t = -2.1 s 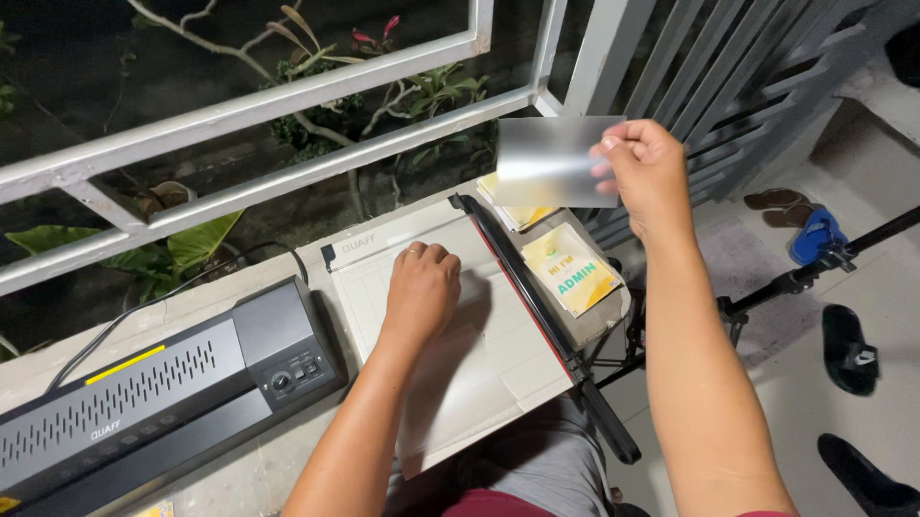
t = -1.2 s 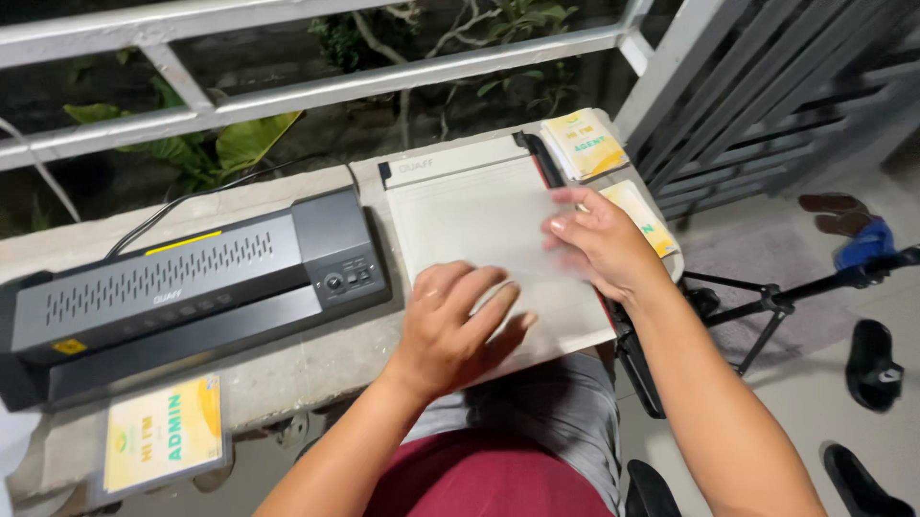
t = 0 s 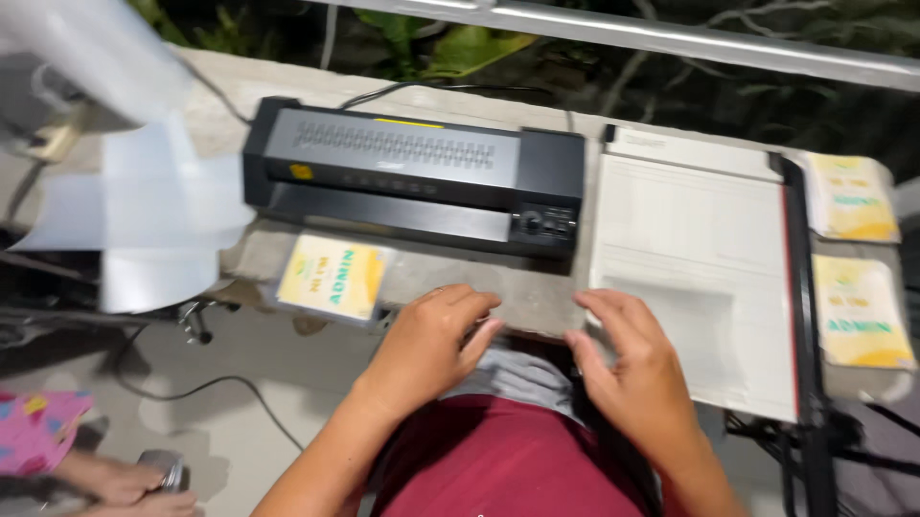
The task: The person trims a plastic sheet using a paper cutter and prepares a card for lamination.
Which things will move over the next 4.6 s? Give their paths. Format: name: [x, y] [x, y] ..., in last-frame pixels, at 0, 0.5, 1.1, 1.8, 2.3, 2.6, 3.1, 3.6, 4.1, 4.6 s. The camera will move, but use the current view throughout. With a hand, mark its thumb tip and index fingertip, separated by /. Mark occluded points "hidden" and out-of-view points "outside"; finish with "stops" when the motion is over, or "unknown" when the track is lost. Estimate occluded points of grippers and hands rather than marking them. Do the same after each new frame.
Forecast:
long translucent film strip: [152, 223] [152, 223] [149, 205] [160, 208] [157, 210] [351, 199] [585, 298] [737, 328] [755, 344] [674, 399]
left hand: [498, 323]/[498, 304] [220, 260]/[215, 229] [197, 219]/[193, 210] [204, 236]/[212, 233] [65, 142]/[75, 136] [337, 278]/[381, 226] [675, 423]/[666, 348] [597, 235]/[601, 200] [631, 220]/[651, 205] [693, 268]/[714, 278]
right hand: [574, 334]/[574, 295] [438, 343]/[433, 318] [435, 332]/[432, 308] [437, 341]/[431, 314] [436, 343]/[429, 315] [507, 306]/[495, 244] [709, 360]/[694, 315] [913, 423]/[876, 393] outside [813, 418]/[822, 391]

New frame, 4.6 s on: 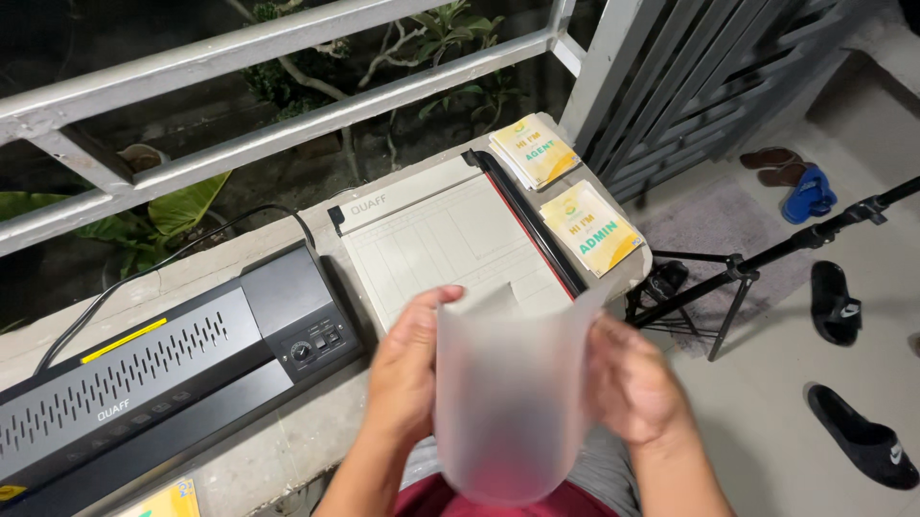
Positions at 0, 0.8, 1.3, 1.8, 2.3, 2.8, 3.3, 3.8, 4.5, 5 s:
long translucent film strip: [510, 402] [456, 399] [501, 372] [507, 361] [515, 357] [520, 354] [521, 355] [521, 357] [513, 367] [513, 370]
left hand: [430, 309]/[457, 299] [528, 368]/[504, 316] [471, 383]/[468, 303] [501, 341]/[473, 318] [509, 338]/[480, 314] [517, 339]/[488, 314] [517, 340]/[489, 316] [516, 340]/[489, 316] [482, 323]/[472, 312] [471, 321]/[467, 318]
right hand: [595, 344]/[589, 318] [520, 371]/[524, 362] [558, 362]/[567, 347] [569, 329]/[574, 296] [575, 319]/[568, 300] [581, 315]/[578, 294] [581, 311]/[582, 288] [581, 313]/[580, 299] stops

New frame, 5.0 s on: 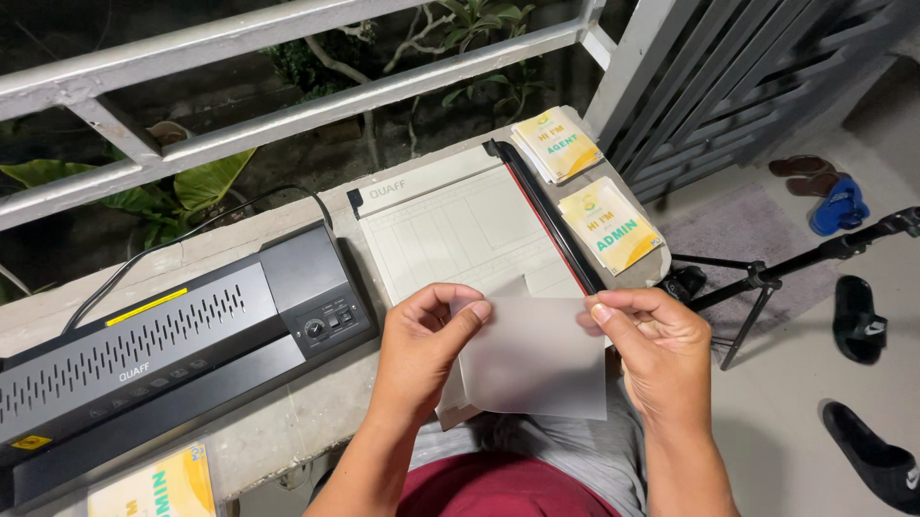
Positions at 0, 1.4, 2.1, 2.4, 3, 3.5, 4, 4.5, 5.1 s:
long translucent film strip: [526, 358] [548, 362] [556, 359] [560, 346] [565, 300] [599, 275] [590, 280] [570, 260] [546, 283]
black paper cutter blade arm: [578, 261] [578, 261] [578, 261] [578, 261] [578, 261] [578, 261] [578, 261] [578, 261] [602, 279]
left hand: [486, 306]/[483, 304] [486, 312]/[482, 309] [493, 315]/[486, 312] [497, 308]/[493, 297] [472, 282]/[479, 257] [478, 273]/[418, 229] [568, 354]/[580, 282] [504, 294]/[507, 249] [507, 312]/[506, 273]
right hand: [596, 308]/[599, 298] [609, 312]/[618, 300] [616, 314]/[625, 300] [621, 306]/[631, 287] [649, 327]/[639, 312] [731, 288]/[725, 279] [735, 280]/[725, 265] [609, 332]/[625, 302] [589, 324]/[621, 300]

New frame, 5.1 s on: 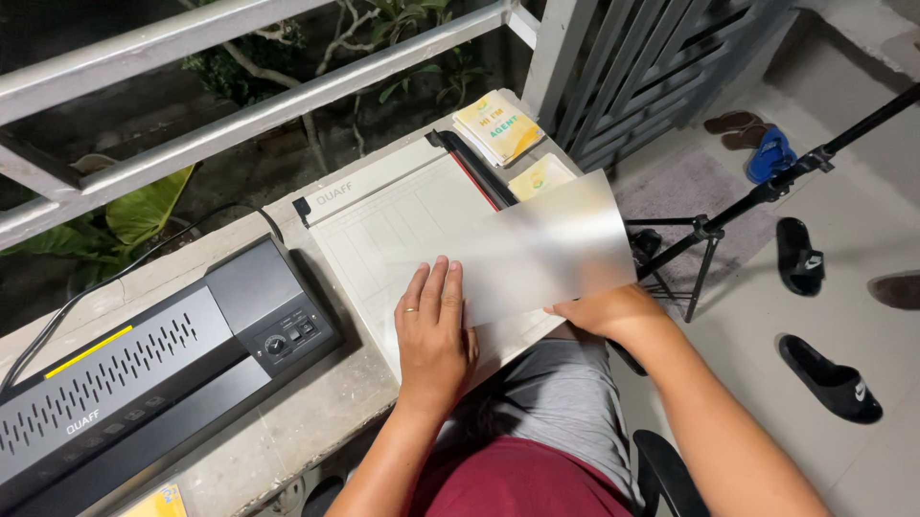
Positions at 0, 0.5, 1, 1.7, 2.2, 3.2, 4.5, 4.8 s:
long translucent film strip: [496, 267] [514, 271] [499, 274] [466, 213] [460, 183] [453, 175] stops
black paper cutter blade arm: [546, 256] [589, 188] [592, 84] stops
left hand: [463, 301]/[456, 263] [465, 318]/[469, 275] [461, 312]/[463, 269] [432, 274]/[424, 217] [498, 224]/[454, 186] [476, 214]/[442, 172] [495, 219]/[442, 177] [494, 220]/[441, 177]
right hand: [546, 301]/[575, 273] [699, 117]/[623, 131] [618, 220]/[609, 185] [564, 160]/[555, 148] [543, 137]/[534, 135] [543, 138]/[539, 141] [537, 146]/[561, 136] [537, 148]/[559, 133]

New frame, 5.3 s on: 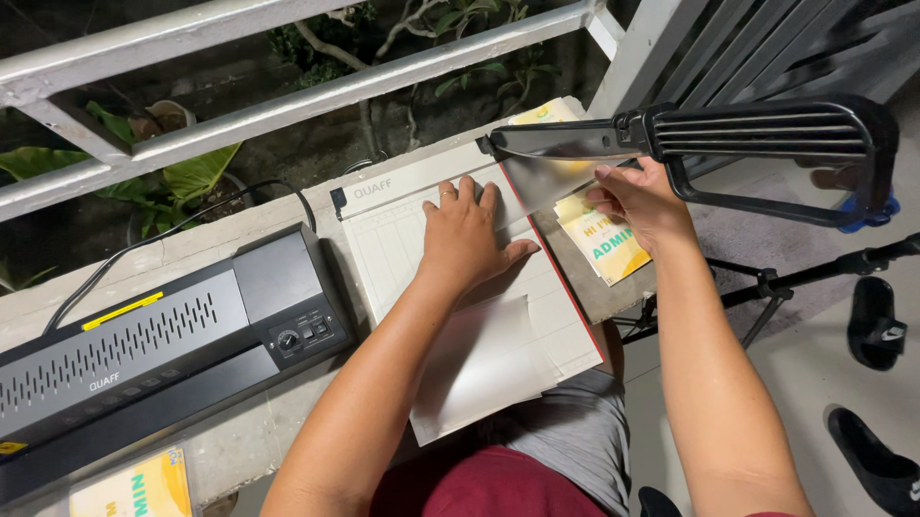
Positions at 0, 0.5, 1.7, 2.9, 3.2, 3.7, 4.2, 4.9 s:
long translucent film strip: [503, 192] [502, 194] [509, 198] [505, 214] [464, 233] [469, 234] [466, 227] [455, 212]
translucent film offcut: hidden hidden hidden hidden [609, 213] [609, 213] [590, 196] [606, 147]
black paper cutter blade arm: [678, 134] [678, 134] [679, 138] [627, 269] [617, 293] [590, 306] stops
left hand: [532, 250]/[488, 191] [532, 250]/[488, 192] [516, 200]/[488, 197] [520, 224]/[491, 189] [525, 230]/[496, 186] [527, 233]/[499, 190] [537, 246]/[495, 176] [450, 195]/[448, 157]
right hand: [597, 177]/[623, 159] [600, 178]/[620, 159] [883, 168]/[809, 185] [655, 349]/[620, 297] [634, 357]/[609, 330] [617, 307]/[603, 307] [586, 167]/[608, 139] [677, 126]/[672, 111]

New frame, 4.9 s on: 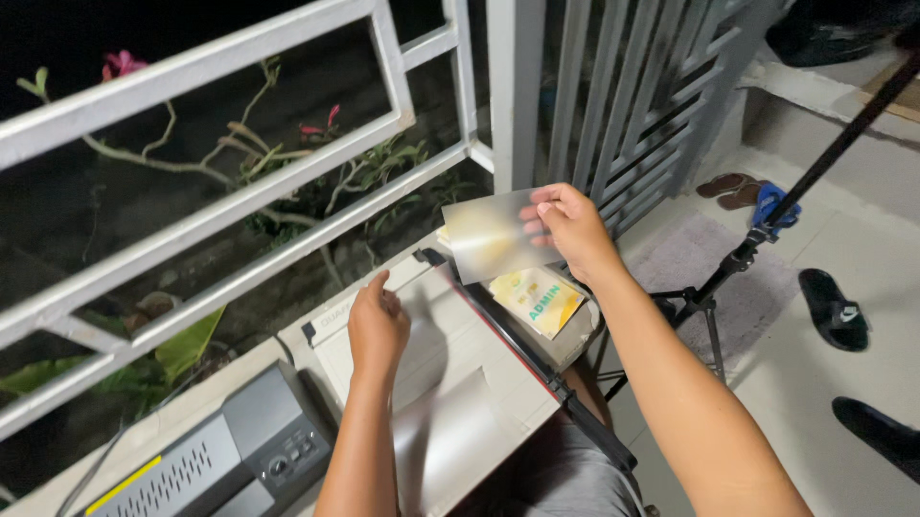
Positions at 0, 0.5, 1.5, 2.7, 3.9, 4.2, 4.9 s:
long translucent film strip: [402, 316] [426, 348] [375, 499] hidden hidden hidden outside
translucent film offcut: [500, 234] [442, 334] [386, 492] hidden hidden hidden outside
left hand: [395, 303]/[386, 275] [368, 320]/[377, 299] [346, 488]/[343, 489] outside outside outside outside
right hand: [542, 207]/[535, 198] [480, 283]/[473, 275] [390, 493]/[378, 459] outside outside outside outside

